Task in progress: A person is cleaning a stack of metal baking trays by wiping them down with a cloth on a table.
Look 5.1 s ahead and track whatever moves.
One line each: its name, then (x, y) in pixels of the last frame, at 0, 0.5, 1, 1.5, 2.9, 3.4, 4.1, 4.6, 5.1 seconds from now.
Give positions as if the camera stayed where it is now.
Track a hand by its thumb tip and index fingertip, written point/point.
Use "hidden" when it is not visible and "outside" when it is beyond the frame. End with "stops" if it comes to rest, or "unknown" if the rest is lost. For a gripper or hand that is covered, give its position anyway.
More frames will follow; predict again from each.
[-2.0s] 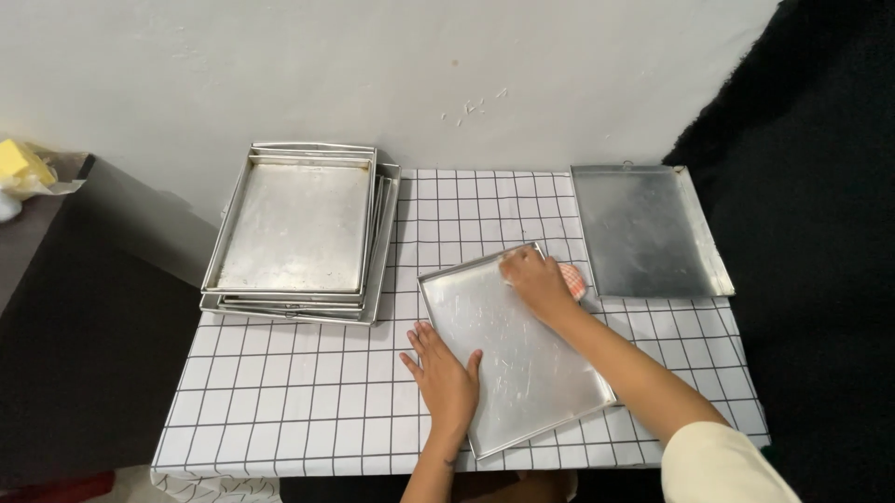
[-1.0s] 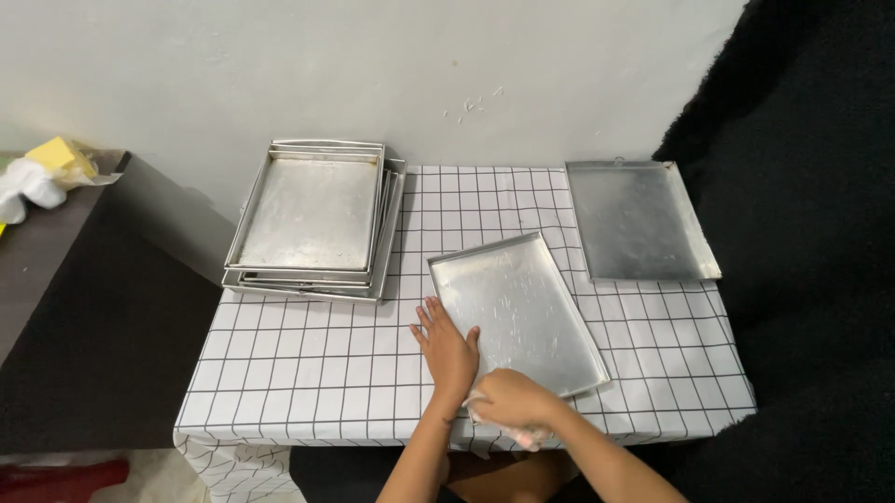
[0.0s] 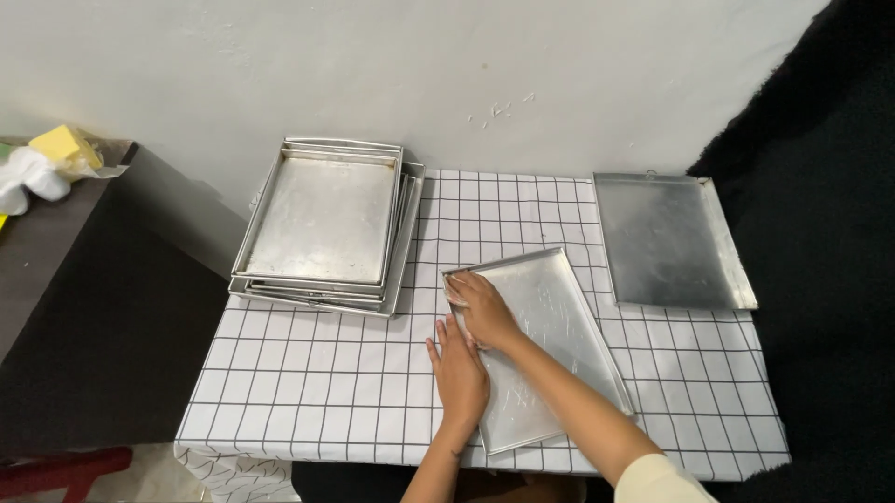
orange and white checked cloth: (460, 292) (506, 278) (466, 323) (542, 425) (529, 288) (604, 325) (600, 457) (531, 471) (559, 351)
left hand: (466, 340)/(452, 317) (466, 343)/(451, 317) (477, 339)/(454, 321) (462, 366)/(453, 313) (461, 375)/(452, 320) (462, 366)/(454, 323) (462, 368)/(454, 321) (457, 365)/(453, 321) (457, 361)/(453, 321)
right hand: (468, 302)/(446, 277) (517, 291)/(497, 264) (460, 338)/(458, 316) (535, 445)/(495, 450) (501, 286)/(478, 278) (566, 307)/(571, 308) (593, 418)/(599, 439) (500, 438)/(520, 445) (550, 354)/(562, 322)

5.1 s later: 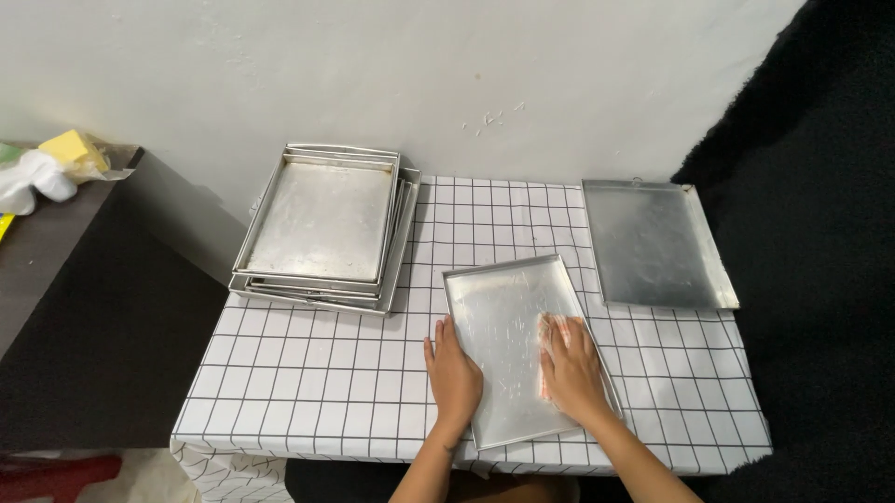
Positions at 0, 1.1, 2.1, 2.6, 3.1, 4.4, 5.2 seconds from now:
orange and white checked cloth: (551, 349) (458, 299) (632, 420) (511, 340) (501, 286) (566, 454) (559, 292)
left hand: (452, 358)/(448, 319) (459, 338)/(449, 318) (455, 357)/(450, 318) (459, 353)/(450, 316) (454, 365)/(449, 318) (456, 351)/(450, 319) (453, 364)/(449, 318)
right hand: (542, 352)/(554, 322) (453, 310)/(446, 287) (604, 431)/(577, 433) (482, 359)/(468, 332) (488, 291)/(463, 275) (502, 443)/(518, 446) (534, 281)/(540, 269)

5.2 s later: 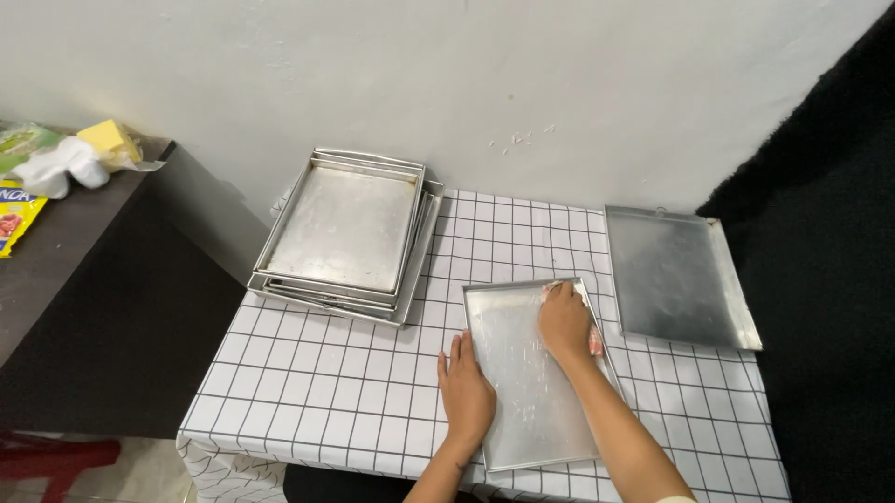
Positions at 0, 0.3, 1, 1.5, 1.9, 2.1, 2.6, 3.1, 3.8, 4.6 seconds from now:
silver metal baking tray: (540, 372) (546, 372) (526, 362) (493, 339) (576, 365) (635, 339) (526, 363) (538, 363) (564, 360) (565, 360)
orange and white checked cloth: (578, 316) (507, 319) (663, 440) (643, 444) (679, 467) (732, 479) (561, 480) (521, 486) (549, 299) (511, 373)
left hand: (467, 381)/(467, 333) (468, 382)/(466, 333) (457, 360)/(431, 326) (431, 357)/(397, 327) (506, 366)/(451, 330) (497, 372)/(510, 380) (496, 374)/(498, 342) (465, 373)/(489, 336) (533, 395)/(506, 342) (509, 401)/(505, 361)
right hand: (553, 303)/(560, 291) (477, 316)/(473, 296) (666, 422)/(656, 404) (660, 419)/(647, 405) (661, 457)/(676, 424) (724, 462)/(738, 460) (558, 468)/(573, 454) outside/(509, 476) (540, 299)/(544, 275) (493, 388)/(500, 360)

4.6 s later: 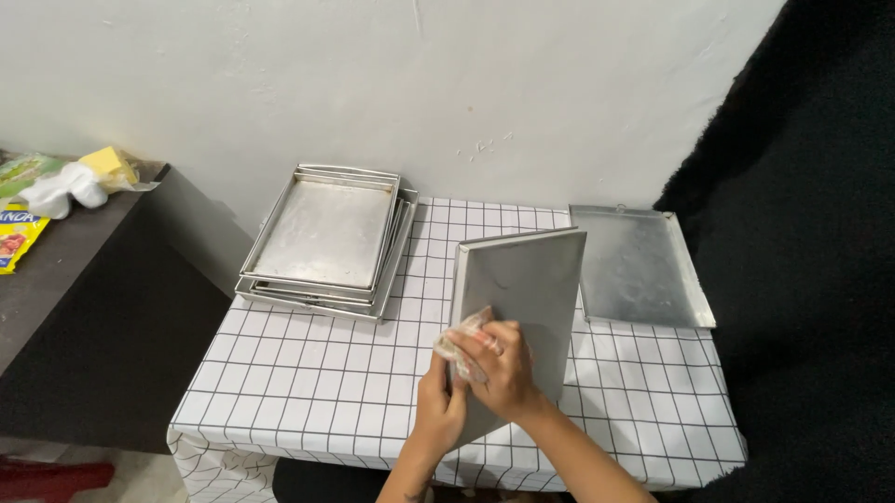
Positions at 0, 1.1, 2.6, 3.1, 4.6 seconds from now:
silver metal baking tray: (515, 331) (487, 331) (490, 341) stops
orange and white checked cloth: (467, 345) (493, 324) (463, 299) (496, 354) (512, 281)
left hand: (463, 368)/(462, 336) (427, 352)/(434, 340) (467, 347)/(430, 318) (461, 338)/(425, 314) (466, 349)/(445, 316)
right hand: (452, 360)/(455, 333) (494, 345)/(486, 312) (435, 307)/(423, 290) (478, 363)/(456, 344) (492, 279)/(476, 259)

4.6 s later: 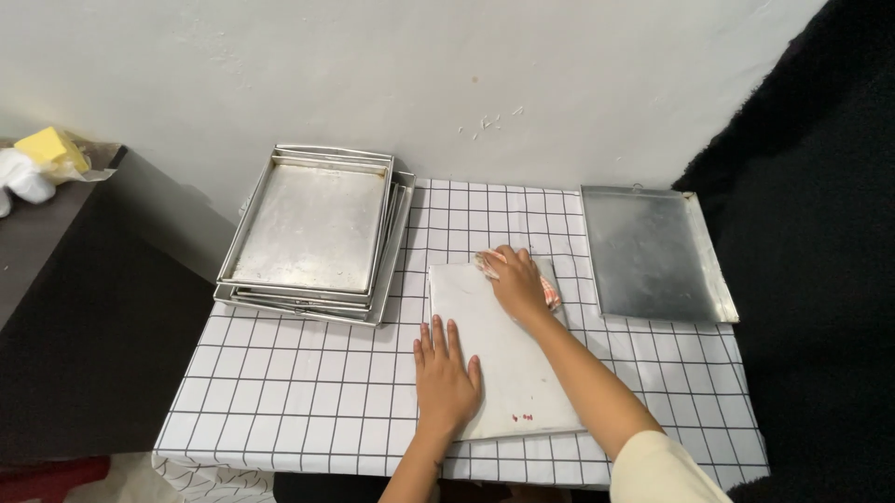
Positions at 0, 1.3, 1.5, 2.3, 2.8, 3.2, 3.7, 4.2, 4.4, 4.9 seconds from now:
orange and white checked cloth: (522, 278) (567, 393) (558, 368) (511, 381) (561, 410) (530, 408) (438, 352) (487, 396) (483, 369) (443, 285)
left hand: (474, 357)/(450, 321) (475, 354)/(451, 319) (476, 356)/(453, 320) (457, 349)/(437, 319) (452, 365)/(435, 331) (533, 435)/(481, 366) (444, 377)/(430, 343) (529, 413)/(527, 369) (523, 376)/(516, 337) (471, 277)/(461, 254)
right hand: (499, 276)/(482, 253) (568, 405)/(540, 377) (560, 377)/(534, 358) (480, 391)/(467, 394) (557, 377)/(549, 364) (555, 373)/(519, 357) (561, 355)/(555, 330) (521, 364)/(523, 326) (543, 361)/(533, 323) (533, 350)/(538, 320)

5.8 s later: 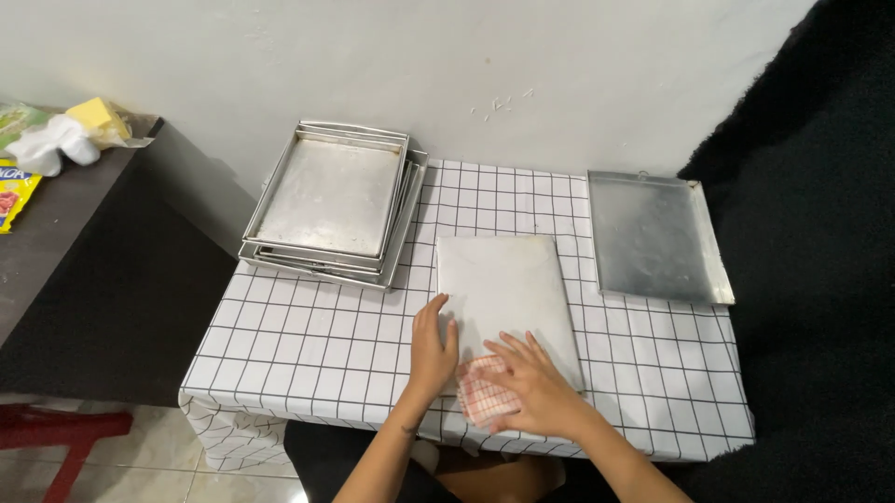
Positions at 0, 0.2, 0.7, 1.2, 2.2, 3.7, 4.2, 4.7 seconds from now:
orange and white checked cloth: (488, 390) (491, 386) (518, 358) (463, 264) (474, 245) (543, 287) (548, 310) (524, 268)
left hand: (451, 321)/(446, 297) (461, 319)/(446, 293) (466, 317)/(438, 293) (474, 322)/(436, 295) (481, 325)/(440, 291) (467, 322)/(442, 292) (466, 320)/(440, 291) (492, 382)/(429, 326)
right hand: (483, 433)/(470, 375) (484, 411)/(471, 374) (484, 383)/(490, 336) (444, 278)/(434, 248) (460, 257)/(450, 229) (537, 301)/(530, 264) (543, 330)/(535, 286) (526, 280)/(514, 250)

